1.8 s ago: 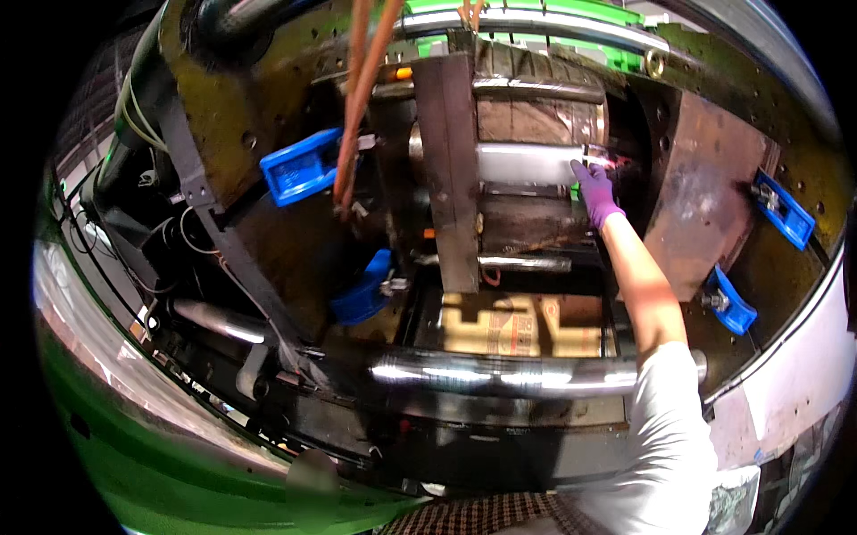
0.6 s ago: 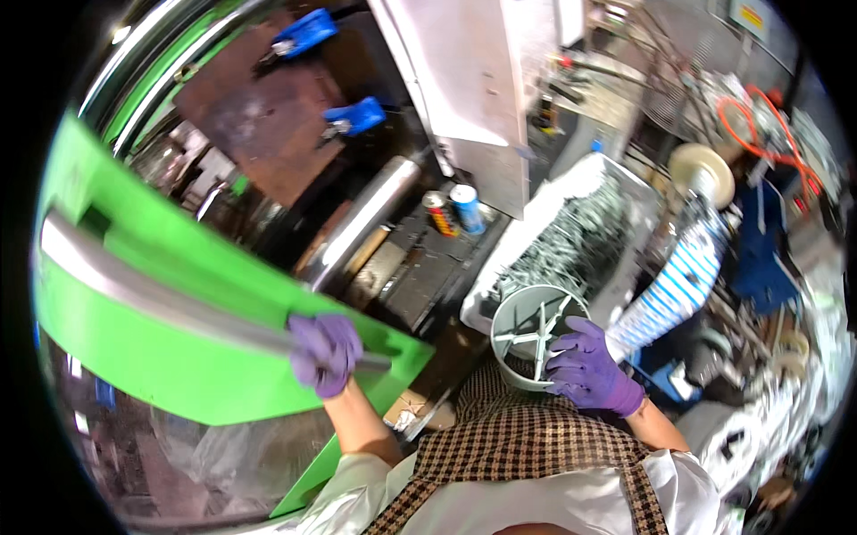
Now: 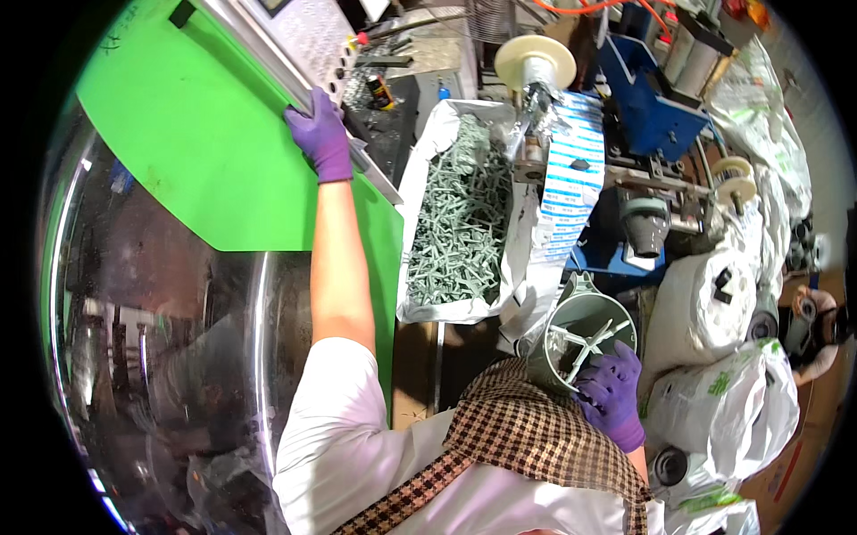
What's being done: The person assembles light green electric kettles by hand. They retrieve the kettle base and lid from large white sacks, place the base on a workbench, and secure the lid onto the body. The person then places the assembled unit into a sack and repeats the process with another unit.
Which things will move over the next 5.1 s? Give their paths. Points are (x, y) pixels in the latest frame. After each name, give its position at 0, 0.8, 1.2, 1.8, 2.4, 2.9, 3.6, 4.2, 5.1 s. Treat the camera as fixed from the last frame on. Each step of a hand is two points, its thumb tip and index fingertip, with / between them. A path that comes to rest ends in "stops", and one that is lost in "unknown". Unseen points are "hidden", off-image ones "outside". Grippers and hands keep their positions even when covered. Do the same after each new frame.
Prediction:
green sliding machine door: (221, 241) (329, 298) stops
light green kettle body: (584, 341) (590, 365) (666, 322) (655, 317) (613, 319) (602, 376) (636, 526) outside (657, 509)
cross-shaped plastic sprue: (588, 344) (592, 402) hidden hidden hidden hidden hidden hidden hidden
small blue and white sticker: hidden hidden hidden hidden (604, 244) (640, 337) hidden hidden hidden
left hand: (319, 87)/(310, 97) (592, 399)/(594, 384) (446, 256)/(440, 224) (541, 198)/(537, 175) (598, 235)/(596, 232) (643, 333)/(634, 326) outside outside (701, 525)/(740, 487)
right hand: (582, 395)/(583, 387) (617, 335)/(615, 304) (722, 308)/(719, 313) (693, 305)/(692, 302) (570, 395)/(582, 388) (523, 435)/(533, 430) outside outside (661, 523)/(679, 529)

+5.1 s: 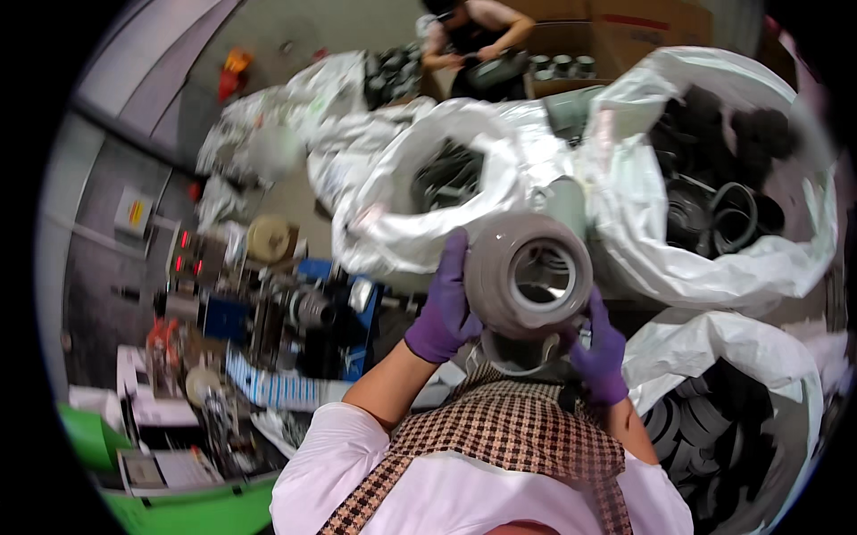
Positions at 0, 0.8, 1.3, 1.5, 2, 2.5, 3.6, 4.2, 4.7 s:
light green kettle body: (520, 350) (350, 395) (322, 382) (325, 362) (334, 364) (346, 383) (356, 431) (339, 386) (317, 316)
light green kettle with grey top: (308, 308) (308, 308) (308, 308) (308, 308) (308, 308) (308, 308) (308, 308) (389, 331) (397, 357)
grey domed kettle lid: (528, 274) (295, 364) (260, 330) (286, 314) (290, 322) (309, 344) (315, 420) (376, 447) (345, 328)
left hand: (497, 315)/(468, 231) (287, 386)/(268, 365) (238, 300)/(244, 300) (260, 288)/(265, 289) (257, 297)/(259, 290) (282, 316)/(282, 303) (277, 422)/(281, 406) (355, 458)/(352, 463) (364, 326)/(354, 328)
right hand: (563, 327)/(593, 282) (342, 326)/(324, 310) (308, 283)/(314, 286) (325, 268)/(323, 272) (336, 285)/(321, 274) (296, 280)/(294, 273) (333, 345)/(336, 338) (440, 316)/(434, 309) (457, 337)/(444, 316)

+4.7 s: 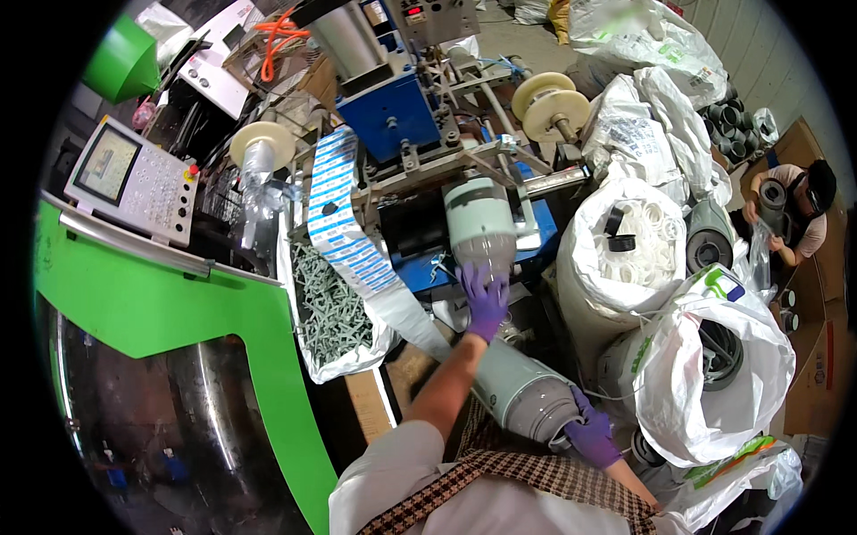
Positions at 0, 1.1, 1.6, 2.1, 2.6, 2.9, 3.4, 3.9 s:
light green kettle body: (478, 214) hidden (420, 236) stops
light green kettle with grey top: (520, 391) (564, 353) (540, 366) (600, 400) (612, 411) (568, 419) (459, 461) (388, 528)
grey domed kettle lid: (485, 254) hidden hidden (424, 265) stops
curved light green handle: hidden hidden (782, 323) (701, 264) (729, 230) (698, 210) (622, 301) (593, 523)
left hand: (505, 284)/(499, 277) (563, 168)/(562, 186) (563, 207)/(567, 225) (640, 261)/(651, 253) (614, 196)/(681, 245) (611, 256)/(645, 264) (465, 402)/(477, 403) (428, 498)/(441, 514)
right hand: (565, 423)/(575, 388) (668, 354)/(668, 347) (733, 410)/(733, 403) (717, 359)/(774, 303) (725, 310)/(722, 274) (698, 314)/(696, 279) (615, 409)/(636, 375) outside/(577, 524)

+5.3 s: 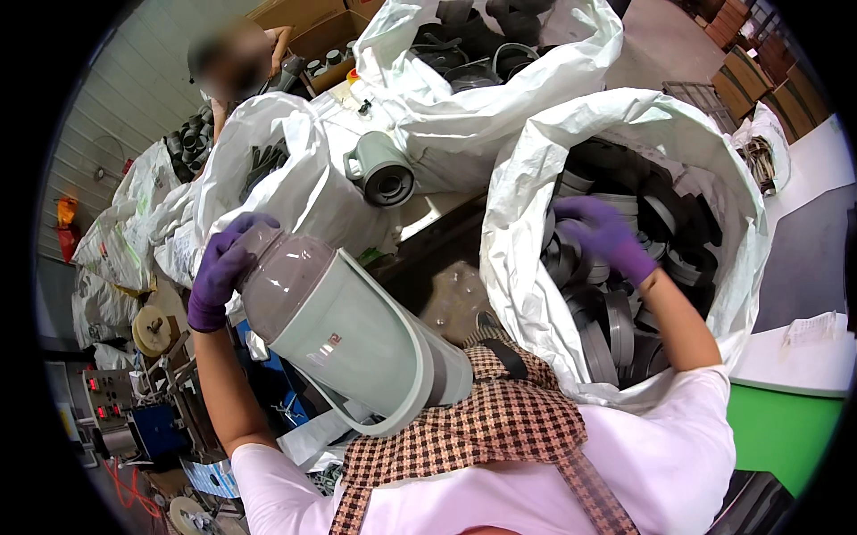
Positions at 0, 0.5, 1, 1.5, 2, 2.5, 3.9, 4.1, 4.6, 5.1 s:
green sliding machine door: (777, 448) (777, 448) (777, 448) (777, 448) (777, 448) (777, 448) outside outside outside hidden
light green kettle with grey top: (351, 332) (359, 306) (350, 298) (265, 298) (219, 152) (344, 78) hidden hidden hidden hidden
curved light green handle: (418, 381) (399, 330) (347, 295) (264, 303) (261, 78) hidden hidden hidden hidden hidden
grey round kettle base: hidden (619, 205) (681, 170) (322, 213) (306, 74) hidden hidden hidden hidden hidden
left hand: (245, 249)/(276, 232) (256, 230)/(271, 222) (288, 364)/(259, 345) (255, 368)/(230, 360) (126, 259)/(139, 219) (266, 288)/(269, 279) unknown
right hand: (569, 238)/(564, 221) (614, 195)/(633, 205) (669, 189)/(689, 159) (340, 249)/(340, 206) (352, 72)/(334, 77) (374, 108)/(383, 103) (345, 328)/(347, 332) (336, 366)/(339, 366) (347, 442)/(354, 441) outside

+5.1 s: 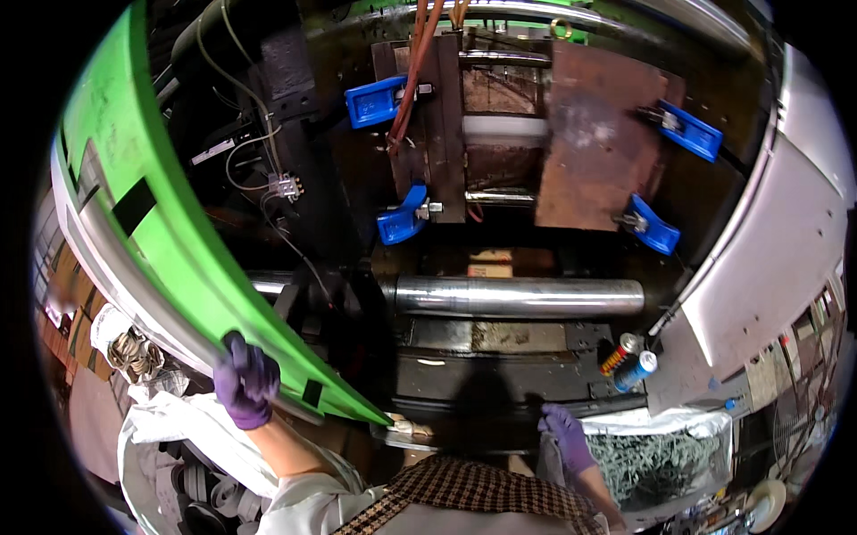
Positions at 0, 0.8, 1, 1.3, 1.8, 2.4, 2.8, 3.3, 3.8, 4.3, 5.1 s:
green sliding machine door: (154, 261) (171, 279) (190, 267) (230, 236) (635, 353) (718, 358) (720, 376) stops
light green kettle body: (503, 131) (479, 126) (513, 132) (667, 232) outside outside outside outside outside outside hidden
cross-shaped plastic sprue: hidden hidden (543, 160) (606, 309) outside outside outside outside hidden hidden hidden
left hand: (224, 356)/(240, 365) (271, 342)/(288, 350) (277, 360)/(295, 368) (364, 378)/(380, 382) (734, 357)/(724, 355) (772, 365)/(770, 349) outside outside outside/(687, 527) outside/(692, 528) outside
right hand: (548, 418)/(544, 409) (513, 129)/(517, 130) (517, 171)/(523, 172) (584, 349)/(594, 338) outside outside outside unknown

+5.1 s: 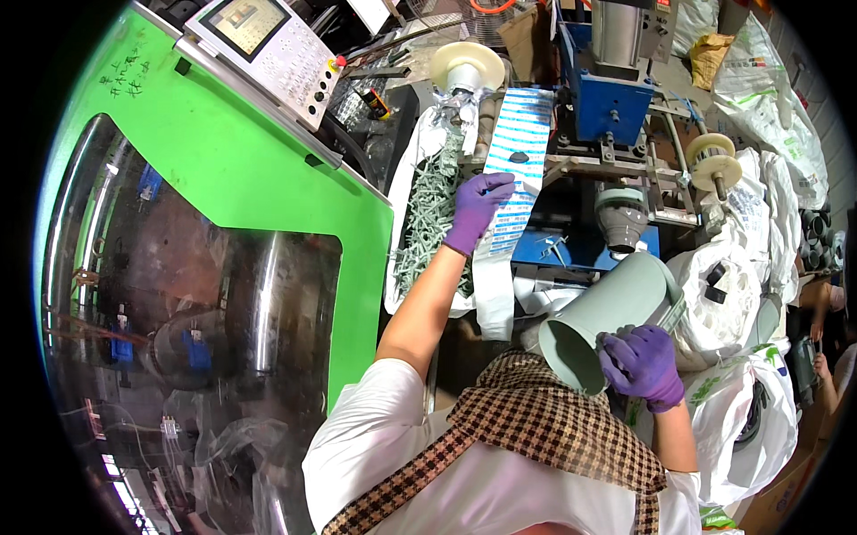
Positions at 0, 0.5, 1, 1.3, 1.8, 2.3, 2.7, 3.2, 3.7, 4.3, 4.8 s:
light green kettle body: (609, 318) (570, 298) (557, 349) (600, 407) (620, 523) outside (613, 514) (595, 462) (561, 380) (593, 419) (629, 444)
grey domed kettle lid: hidden hidden hidden hidden hidden outside (655, 526) (621, 447) (598, 288) (644, 332) (681, 365)
small blue and white sticker: (509, 191) (594, 246) (595, 307) (650, 381) hidden hidden hidden hidden hidden hidden hidden
left hand: (511, 189)/(510, 178) (590, 235)/(589, 235) (600, 312)/(594, 287) (610, 305)/(610, 298) outside outside (670, 515)/(688, 507) (582, 438)/(637, 426) (618, 226)/(628, 213) (683, 295)/(688, 257) (722, 333)/(726, 299)
right hand: (603, 352)/(607, 340) (535, 374)/(533, 362) (479, 398)/(484, 384) (507, 432)/(517, 430) (591, 531)/outside outside (625, 499)/(649, 498) (647, 392)/(662, 362) (653, 343)/(656, 306) (679, 371)/(687, 328) (726, 386)/(725, 339)

